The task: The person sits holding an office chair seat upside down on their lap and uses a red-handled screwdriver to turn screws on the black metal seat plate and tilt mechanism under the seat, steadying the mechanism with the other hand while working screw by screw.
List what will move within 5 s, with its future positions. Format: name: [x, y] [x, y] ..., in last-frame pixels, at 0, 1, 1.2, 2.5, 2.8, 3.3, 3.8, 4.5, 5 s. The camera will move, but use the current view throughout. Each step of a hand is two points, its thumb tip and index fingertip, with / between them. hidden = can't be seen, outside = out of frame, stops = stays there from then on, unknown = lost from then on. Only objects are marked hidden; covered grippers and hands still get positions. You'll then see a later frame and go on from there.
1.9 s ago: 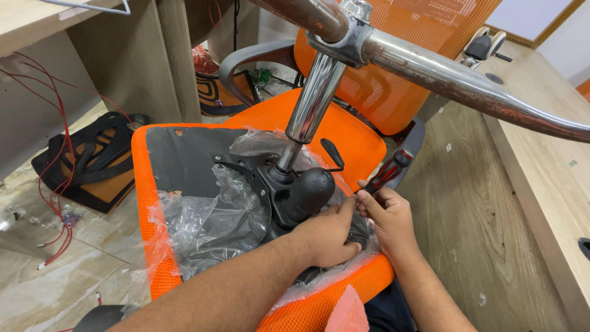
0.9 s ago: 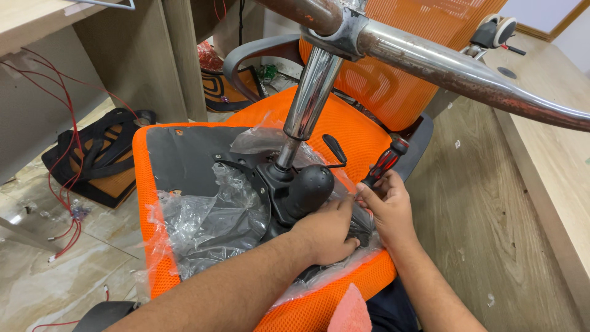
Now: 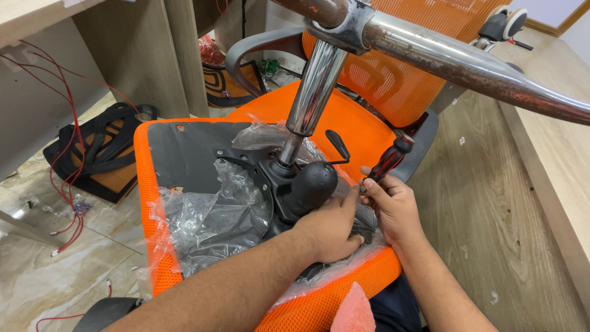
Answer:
right hand: [369, 181]/[367, 172] [369, 181]/[371, 166] [375, 182]/[376, 162] [378, 184]/[378, 163] [378, 180]/[380, 170] [386, 174]/[381, 173] [379, 178]/[382, 175] [375, 182]/[381, 167] [373, 186]/[373, 165]

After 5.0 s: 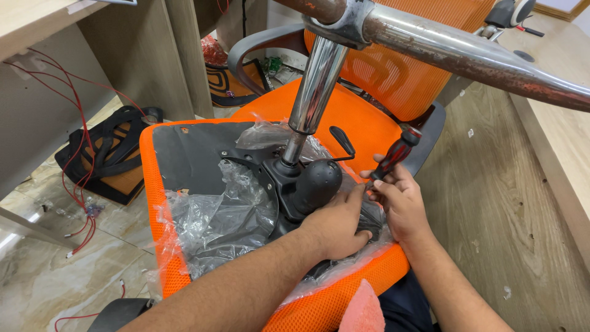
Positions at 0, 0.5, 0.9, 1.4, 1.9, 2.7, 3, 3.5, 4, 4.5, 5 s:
right hand: [377, 181]/[377, 160] [381, 174]/[383, 166] [379, 174]/[381, 168] [373, 178]/[379, 170] [376, 176]/[374, 168] [376, 176]/[375, 165] [380, 175]/[383, 167] stops

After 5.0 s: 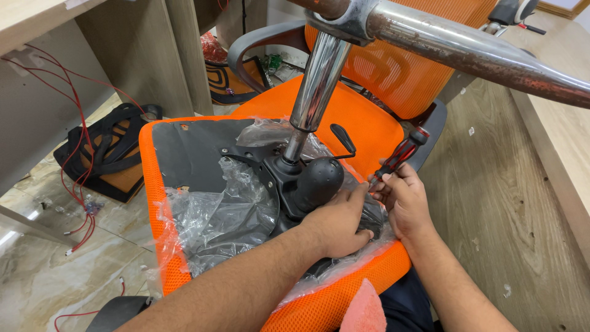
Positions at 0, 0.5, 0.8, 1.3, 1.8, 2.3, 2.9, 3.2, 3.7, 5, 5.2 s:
red and black screwdriver: [399, 156] [396, 152] [396, 152] [399, 155] [400, 154] [404, 162] [409, 162] [410, 162] [412, 167] [407, 157] [408, 158]
right hand: [387, 175]/[385, 168] [385, 171]/[376, 166] [385, 171]/[376, 165] [385, 173]/[385, 169] [384, 170]/[384, 170] [391, 170]/[389, 171] [387, 169]/[371, 173] [391, 168]/[386, 172] [384, 171]/[380, 176] [387, 169]/[381, 167] [387, 168]/[383, 168]

